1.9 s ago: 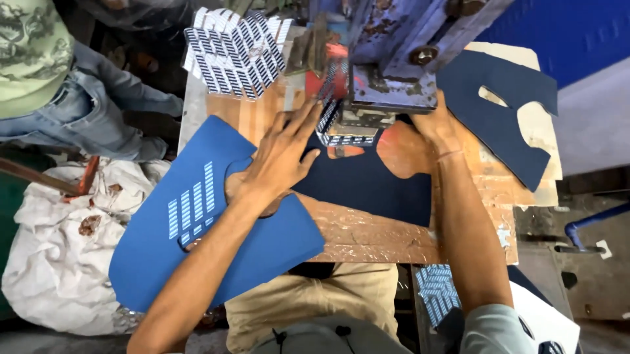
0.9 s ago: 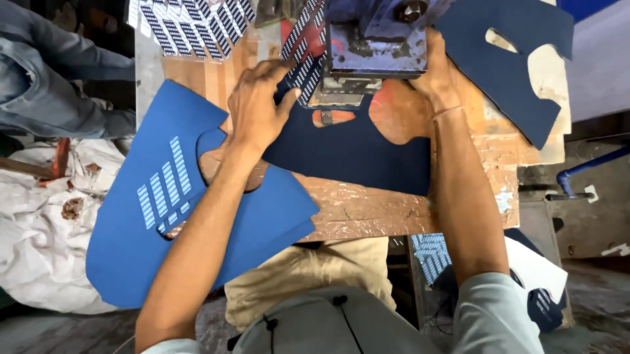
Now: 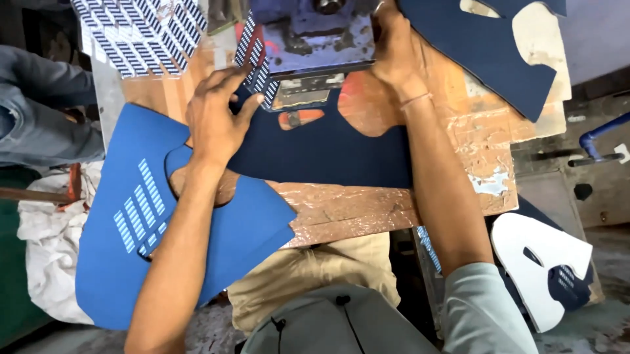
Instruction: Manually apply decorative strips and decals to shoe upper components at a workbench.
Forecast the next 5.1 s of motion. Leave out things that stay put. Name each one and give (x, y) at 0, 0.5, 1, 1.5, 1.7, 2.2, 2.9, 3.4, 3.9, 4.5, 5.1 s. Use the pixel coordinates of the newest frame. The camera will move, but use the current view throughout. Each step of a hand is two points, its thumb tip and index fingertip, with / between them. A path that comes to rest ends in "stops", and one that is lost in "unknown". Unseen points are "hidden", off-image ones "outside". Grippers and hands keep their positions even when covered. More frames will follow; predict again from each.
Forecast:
left hand: (263, 98)/(249, 65) (264, 96)/(253, 60) (262, 95)/(249, 58) (264, 96)/(251, 58) (262, 96)/(251, 57) (258, 94)/(246, 59) (256, 99)/(244, 66) (260, 100)/(247, 63) (243, 125)/(229, 85) (249, 200)/(239, 192) (252, 201)/(241, 190)
right hand: (356, 33)/(362, 13) (352, 32)/(356, 14) (355, 34)/(352, 13) (356, 34)/(350, 14) (357, 33)/(350, 11) (353, 32)/(348, 5) (360, 29)/(361, 29) (365, 33)/(364, 24) (386, 71)/(391, 49) (412, 178)/(417, 183) (405, 175)/(412, 180)

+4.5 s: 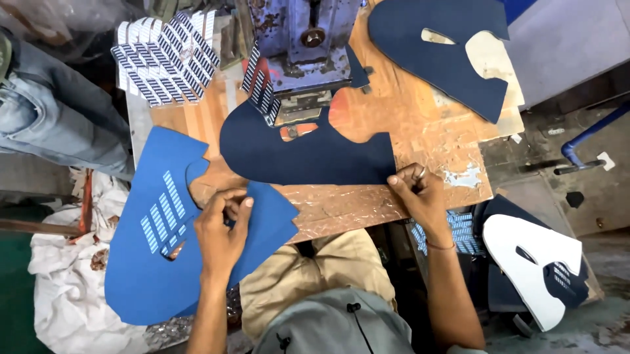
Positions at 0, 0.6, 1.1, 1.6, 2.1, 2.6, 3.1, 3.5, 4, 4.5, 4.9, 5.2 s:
clear sheet of striped decals: (261, 88) (261, 88) (261, 88) (261, 88) (261, 88) (261, 88) (261, 88) (261, 88) (258, 89) (257, 84) (262, 83) (242, 62)
left hand: (249, 199)/(241, 192) (252, 199)/(242, 191) (251, 201)/(242, 192) (251, 201)/(243, 193) (252, 201)/(244, 192) (251, 199)/(243, 190) (252, 198)/(243, 190) (252, 196)/(238, 180) (253, 62)/(219, 30) (261, 62)/(256, 51) (262, 66)/(256, 55) (252, 73)/(245, 77)
right hand: (392, 178)/(397, 183) (385, 175)/(391, 180) (386, 176)/(393, 180) (474, 207)/(457, 211) (421, 217)/(403, 218) (419, 216)/(403, 218) (418, 216)/(403, 218) (465, 218)/(459, 219) (350, 67)/(357, 47) (343, 50)/(341, 34) (347, 57)/(340, 38) (356, 43)/(349, 26)

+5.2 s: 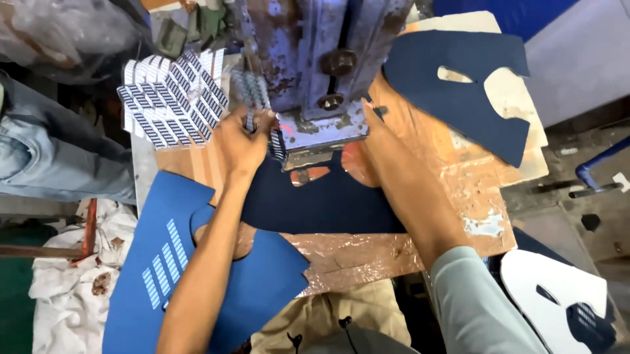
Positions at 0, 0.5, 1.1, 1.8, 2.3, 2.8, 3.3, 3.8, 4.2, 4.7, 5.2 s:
navy shoe upper: (315, 195) (315, 195) (315, 195) (315, 195) (319, 190) (318, 187) (319, 190) (300, 228) (293, 267) (217, 280) (206, 283)
navy shoe upper: (454, 89) (454, 89) (454, 89) (454, 89) (454, 89) (454, 89) (454, 89) (454, 89) (454, 89) (459, 96) (557, 87)
clear sheet of striped decals: (262, 113) (109, 271) (365, 247) (430, 181) (434, 173) (441, 187) stops
left hand: (270, 119)/(262, 122) (130, 273)/(115, 265) (360, 270)/(351, 268) (243, 233)/(222, 207) (262, 160)/(246, 129) (284, 131)/(274, 123) (289, 136)/(279, 129) (268, 186)/(262, 174) (273, 249)/(263, 220) (167, 306)/(157, 274) (184, 263)/(145, 228)
right hand: (373, 85)/(366, 68) (381, 110)/(376, 100) (395, 233)/(397, 204) (391, 206)/(394, 189) (409, 192)/(412, 183) (368, 131)/(374, 127) (368, 137)/(368, 136) (379, 176)/(372, 158) (347, 238)/(345, 226) (453, 136)/(484, 98) (556, 100)/(567, 90)

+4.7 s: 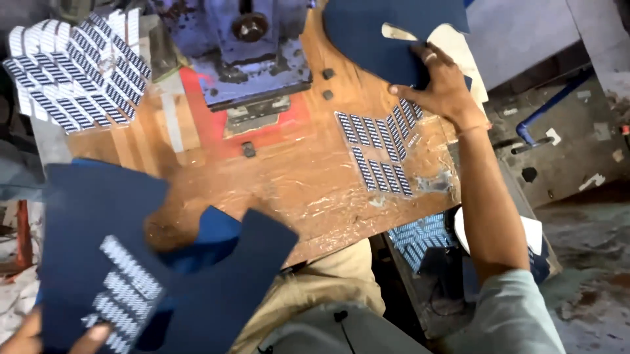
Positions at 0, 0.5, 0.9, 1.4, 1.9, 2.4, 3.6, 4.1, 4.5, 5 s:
navy shoe upper: (162, 280) (141, 285) stops
navy shoe upper: (396, 44) (487, 26) (299, 210) (257, 173) (258, 173) (259, 174) (239, 172) stops
clear sheet of striped decals: (382, 143) (382, 143) (382, 143) (382, 143) (382, 143) (382, 143) (362, 132) (246, 194) (278, 148) (294, 115)
left hand: (103, 320)/(84, 287) (107, 269)/(45, 236) (233, 164)/(244, 149) (191, 126)/(191, 98) (220, 142)/(196, 100) (228, 144)/(199, 102) (257, 169)/(221, 129) (250, 174)/(222, 135) (244, 177)/(216, 130) (232, 164)/(190, 110)
right hand: (395, 89)/(420, 44) (488, 40)/(496, 29) (356, 236)/(328, 223) (316, 186)/(317, 131) (295, 142)/(300, 93) (299, 152)/(304, 99) (355, 188)/(349, 180) (286, 178)/(279, 155) (303, 139)/(305, 116) (303, 94)/(312, 78)

